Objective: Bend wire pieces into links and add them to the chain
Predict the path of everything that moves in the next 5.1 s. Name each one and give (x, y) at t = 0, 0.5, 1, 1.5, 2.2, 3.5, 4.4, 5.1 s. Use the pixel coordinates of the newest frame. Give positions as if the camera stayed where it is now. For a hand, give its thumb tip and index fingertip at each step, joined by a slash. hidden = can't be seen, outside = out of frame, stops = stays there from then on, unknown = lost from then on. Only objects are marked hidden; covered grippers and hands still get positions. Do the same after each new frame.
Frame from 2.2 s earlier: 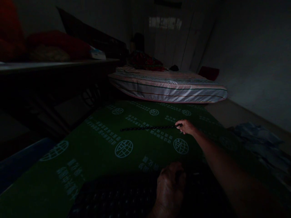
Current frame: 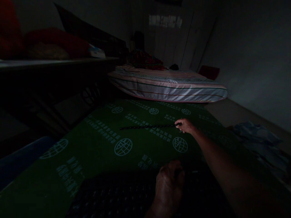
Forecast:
wire keycap puller with dark handle: (180, 124) (180, 124) (193, 120) (204, 154) (202, 162) (194, 166) (196, 163) (205, 163)
left hand: (179, 173)/(184, 169) (179, 174)/(184, 168) (177, 169)/(184, 166) (178, 168)/(184, 163) (179, 168)/(184, 163) (181, 170)/(184, 163) (186, 172)/(188, 170) (189, 170)/(190, 169)
right hand: (177, 127)/(174, 125) (177, 127)/(174, 124) (186, 117)/(185, 119) (190, 156)/(194, 155) (192, 159)/(195, 167) (187, 165)/(190, 171) (191, 164)/(187, 159) (195, 161)/(195, 162)

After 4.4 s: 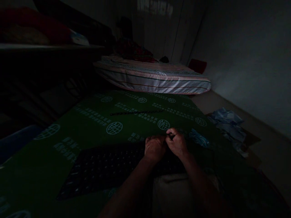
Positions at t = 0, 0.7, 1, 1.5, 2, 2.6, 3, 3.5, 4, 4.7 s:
wire keycap puller with dark handle: (171, 136) (177, 133) (181, 133) (179, 134) (175, 138) (176, 138) (175, 138) (173, 119) (170, 115) (167, 111)
small black keycap: hidden hidden (166, 136) (164, 134) (164, 134) (164, 135) (164, 135) (167, 118) (165, 115) (163, 111)
left hand: (164, 142)/(166, 141) (166, 141)/(167, 141) (165, 140)/(168, 137) (164, 137)/(164, 135) (166, 137)/(164, 135) (164, 136)/(165, 135) (164, 136)/(165, 136) (162, 137)/(164, 134) (161, 142)/(166, 139) (162, 143)/(166, 140)
right hand: (168, 137)/(166, 134) (170, 133)/(170, 134) (171, 130)/(171, 135) (172, 129)/(170, 126) (167, 138)/(165, 134) (167, 138)/(166, 135) (166, 138)/(165, 136) (166, 121)/(166, 120) unknown

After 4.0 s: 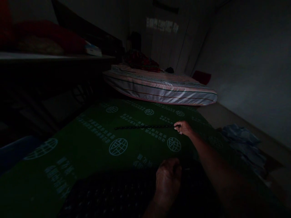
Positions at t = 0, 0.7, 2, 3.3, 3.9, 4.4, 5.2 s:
wire keycap puller with dark handle: (183, 132) (178, 125) (178, 125) (177, 125) (179, 124) (191, 123) (209, 163)
small black keycap: (177, 132) (173, 126) stops
left hand: (177, 169)/(182, 166) (178, 171)/(183, 168) (177, 171)/(182, 169) (177, 171)/(183, 170) (177, 169)/(183, 168) (175, 162)/(180, 160) (181, 163)/(185, 162)

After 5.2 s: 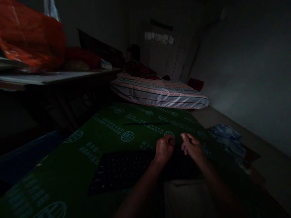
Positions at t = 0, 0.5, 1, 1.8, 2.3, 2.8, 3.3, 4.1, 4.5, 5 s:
wire keycap puller with dark handle: (190, 140) (188, 164) (189, 185) (131, 164) (106, 157) (103, 159) (108, 159) (109, 158) (110, 158) (113, 154)
left hand: (172, 141)/(175, 141) (110, 154)/(112, 153) (100, 160)/(104, 157) (97, 171)/(102, 165) (96, 174)/(103, 168) (97, 174)/(104, 169) (97, 174)/(104, 169) (101, 171)/(106, 169) (101, 170)/(107, 166) (102, 170)/(106, 166)
right hand: (183, 135)/(180, 136) (178, 160)/(179, 160) (179, 182)/(177, 181) (117, 166)/(122, 169) (95, 161)/(100, 167) (93, 164)/(98, 169) (98, 163)/(102, 169) (102, 161)/(103, 161) (105, 161)/(104, 160) (106, 158)/(106, 158)

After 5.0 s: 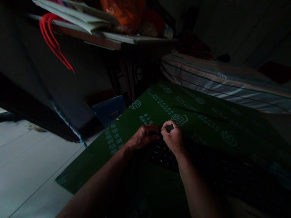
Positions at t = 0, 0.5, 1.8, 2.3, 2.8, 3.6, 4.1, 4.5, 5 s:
wire keycap puller with dark handle: (170, 128) (172, 127) (171, 129) (164, 135) (167, 132) (176, 116) (176, 113) stops
small black keycap: hidden (160, 134) (158, 127) (155, 128) (158, 128) (171, 114) (172, 112) stops
left hand: (159, 138)/(162, 136) (159, 138)/(162, 136) (157, 127)/(157, 126) (157, 130)/(154, 128) (157, 130)/(157, 128) stops
right hand: (163, 129)/(163, 129) (164, 128)/(165, 127) (164, 124)/(161, 122) (157, 132)/(153, 127) (159, 133)/(157, 128) (171, 117)/(170, 114) (172, 114)/(171, 111) (172, 113)/(171, 110) (173, 112)/(171, 109)

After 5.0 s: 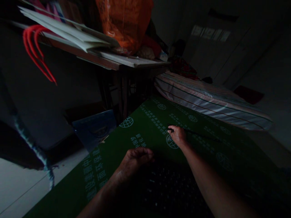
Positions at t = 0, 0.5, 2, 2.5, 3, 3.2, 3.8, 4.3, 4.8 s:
wire keycap puller with dark handle: (172, 131) (173, 131) (172, 130) (172, 130) (172, 130) (172, 130) (173, 130) (195, 148) (196, 158)
right hand: (169, 131)/(167, 128) (169, 131)/(168, 128) (169, 131)/(169, 128) (169, 130)/(169, 129) (169, 130)/(169, 128) (169, 130)/(169, 128) (169, 130)/(169, 128) (186, 142)/(182, 139) (184, 154)/(184, 156)

